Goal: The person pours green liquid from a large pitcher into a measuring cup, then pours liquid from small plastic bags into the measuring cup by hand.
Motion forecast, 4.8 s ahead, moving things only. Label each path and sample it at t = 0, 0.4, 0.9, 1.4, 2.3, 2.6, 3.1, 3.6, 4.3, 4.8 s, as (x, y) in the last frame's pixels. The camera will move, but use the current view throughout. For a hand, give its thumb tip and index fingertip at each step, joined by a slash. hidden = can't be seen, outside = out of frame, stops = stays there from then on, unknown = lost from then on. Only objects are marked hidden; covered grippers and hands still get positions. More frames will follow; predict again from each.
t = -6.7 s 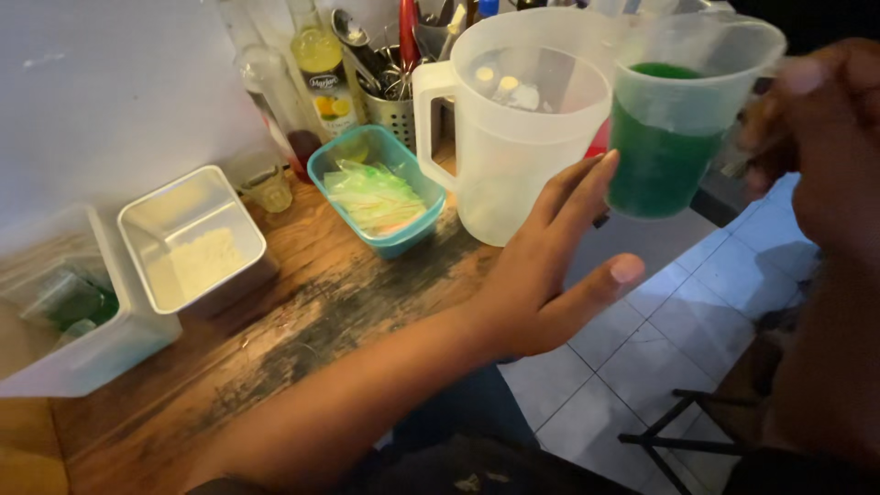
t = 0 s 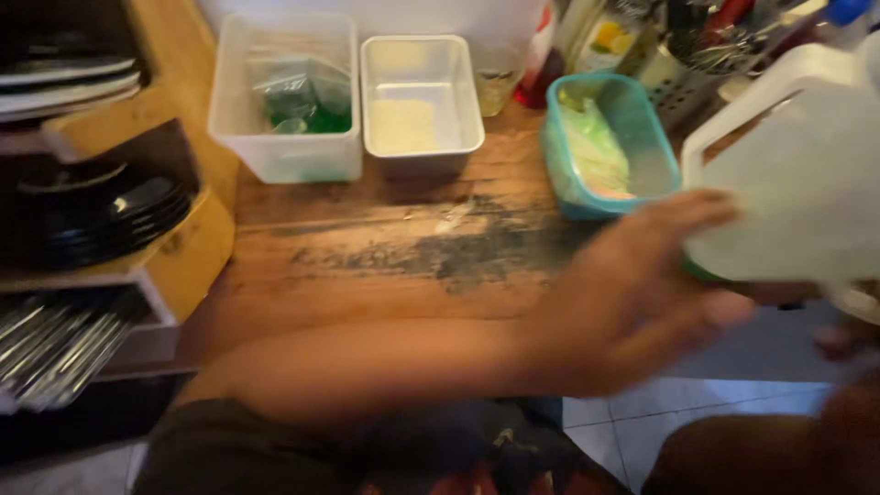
small zip bag of green liquid: (329, 102) (329, 102) (329, 102) (329, 102) (304, 103) (291, 94) (376, 222) (404, 217) (402, 206) (377, 210)
left hand: (721, 310)/(737, 213) (472, 227)/(479, 171) (479, 212)/(486, 161) (481, 242)/(481, 199) (463, 226)/(463, 205) (454, 212)/(459, 192) (391, 211)/(390, 164) (397, 229)/(419, 209) (397, 204)/(406, 195) (401, 214)/(366, 209)

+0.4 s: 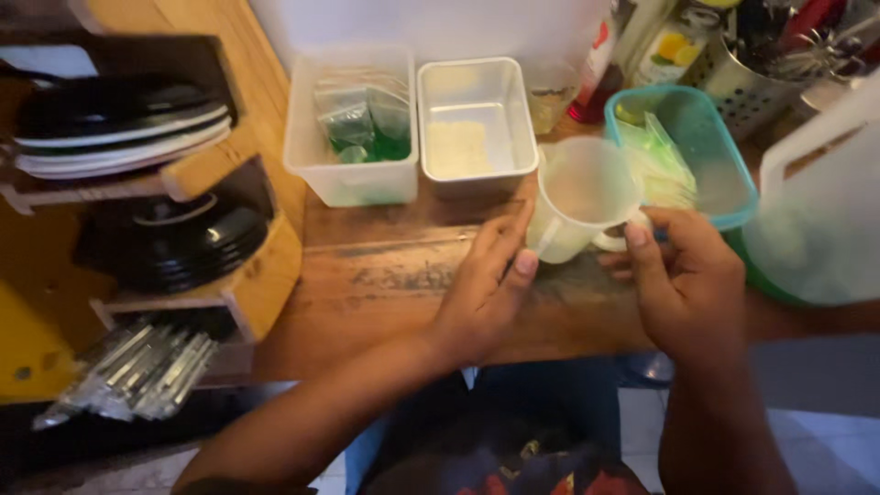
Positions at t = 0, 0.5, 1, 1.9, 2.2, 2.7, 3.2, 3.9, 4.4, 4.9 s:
small zip bag of green liquid: (389, 128) (389, 128) (389, 128) (364, 140) (356, 135) (435, 256) (461, 249) (457, 236) (433, 240) (442, 251)
left hand: (530, 260)/(533, 202) (537, 245)/(540, 191) (537, 272)/(535, 228) (517, 256)/(516, 234) (510, 244)/(514, 223) (451, 247)/(450, 202) (454, 261)/(475, 241) (453, 235)/(461, 226) (456, 243)/(422, 239) (472, 265)/(463, 223)
right hand: (636, 230)/(626, 225) (637, 218)/(649, 204) (532, 184)/(541, 140) (369, 178)/(374, 169) (366, 120)/(371, 119) (468, 252)/(462, 228) (464, 264)/(481, 256) (470, 237)/(473, 239) (465, 248)/(460, 228) (481, 258)/(448, 248)

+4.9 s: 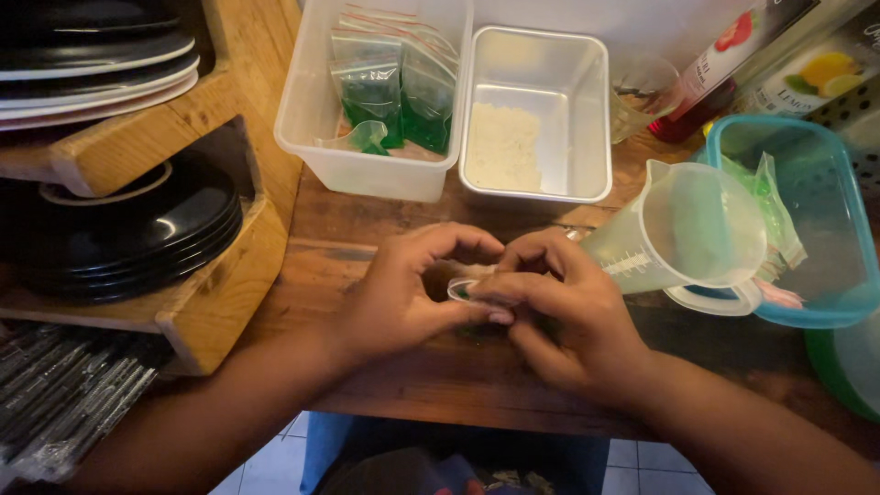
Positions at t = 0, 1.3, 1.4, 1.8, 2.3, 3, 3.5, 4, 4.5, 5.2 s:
small zip bag of green liquid: (467, 293) (476, 303) (478, 307) (485, 302) (455, 260) (479, 301) (475, 290) (484, 305) (490, 307) (855, 281)
left hand: (503, 319)/(500, 256) (512, 338)/(492, 275) (511, 332)/(487, 280) (511, 324)/(509, 264) (495, 304)/(474, 228) (507, 355)/(509, 276) (499, 343)/(489, 254) (503, 366)/(502, 267) (497, 366)/(503, 258) (519, 382)/(538, 278)
right hand: (516, 310)/(476, 290) (502, 309)/(500, 297) (498, 315)/(497, 300) (497, 315)/(498, 283) (498, 326)/(496, 246) (534, 334)/(520, 335) (477, 346)/(487, 235) (479, 326)/(457, 276) (500, 329)/(478, 278) (812, 291)/(801, 204)

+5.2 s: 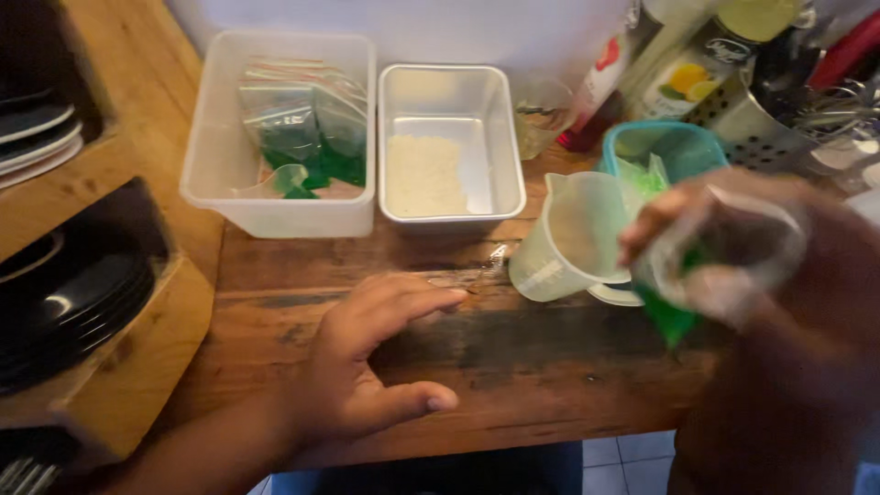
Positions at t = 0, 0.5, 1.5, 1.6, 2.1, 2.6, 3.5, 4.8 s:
small zip bag of green liquid: (708, 264) (696, 170) (656, 181) (654, 181) (652, 179) (652, 181) (650, 185) (651, 194)
left hand: (450, 405)/(460, 299) (440, 396)/(462, 298) (446, 417)/(464, 315) (448, 418)/(465, 317) (450, 422)/(465, 318) stops
right hand: (684, 277)/(663, 201) (691, 181)/(677, 152) (662, 185)/(649, 154) (657, 183)/(649, 152) (656, 177)/(650, 147) (659, 175)/(648, 146) (667, 184)/(649, 148) (652, 181)/(650, 152)

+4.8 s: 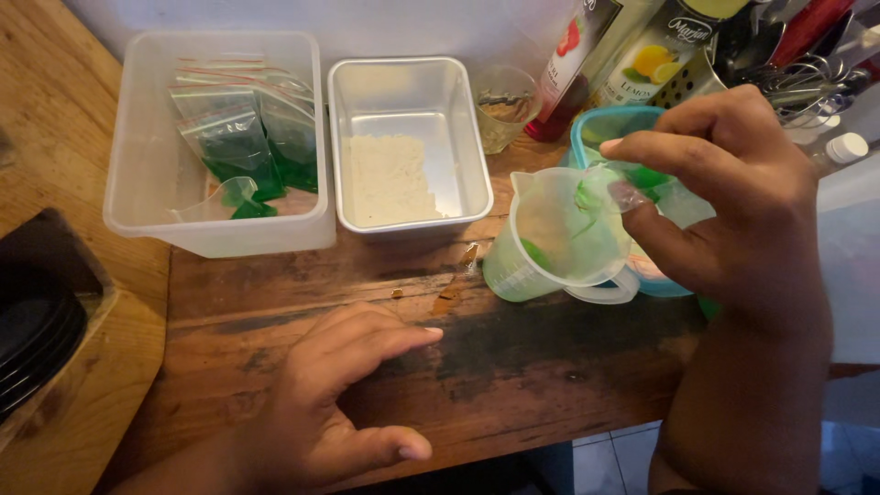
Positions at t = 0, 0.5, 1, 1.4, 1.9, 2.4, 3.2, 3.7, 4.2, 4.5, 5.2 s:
small zip bag of green liquid: (619, 188) (613, 187) (597, 210) (606, 211) (617, 208) (612, 199) (603, 189) (605, 190) (611, 182) (629, 178) (627, 174)
left hand: (422, 458)/(434, 339) (425, 454)/(434, 339) (433, 445)/(434, 333) (515, 373)/(496, 299) (556, 203)/(549, 213) (539, 179)/(531, 202) (524, 185)/(513, 206) (529, 201)/(518, 201) (556, 227)/(552, 198) (566, 201)/(552, 207) (550, 204)/(548, 196)
right hand: (619, 175)/(615, 145) (621, 175)/(607, 149) (626, 188)/(585, 170) (616, 198)/(596, 158) (613, 217)/(617, 150) (660, 213)/(656, 131) (675, 159)/(677, 155) (681, 150)/(683, 159) (699, 140)/(703, 150) (724, 134)/(726, 136) (719, 140)/(721, 147)

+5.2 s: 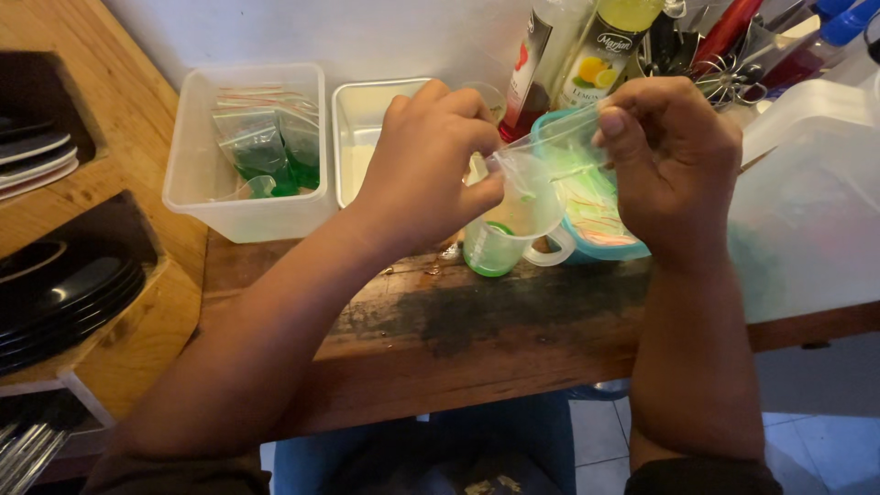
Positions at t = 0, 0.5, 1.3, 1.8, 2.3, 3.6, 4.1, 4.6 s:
small zip bag of green liquid: (550, 146) (562, 138) (563, 150) (564, 150) (613, 134) (571, 156) hidden hidden
left hand: (497, 176)/(498, 171) (520, 168)/(503, 169) (505, 174)/(521, 143) (514, 157)/(517, 158) (534, 153)/(533, 159) (449, 110)/(421, 105) (548, 178)/(559, 190) (504, 202)/(500, 175)
right hand: (605, 111)/(611, 117) (623, 93)/(624, 101) (626, 114)/(635, 114) (613, 117)/(618, 120) (632, 121)/(690, 64) (605, 159)/(587, 151) (512, 18)/(508, 2) (308, 122)/(318, 99)

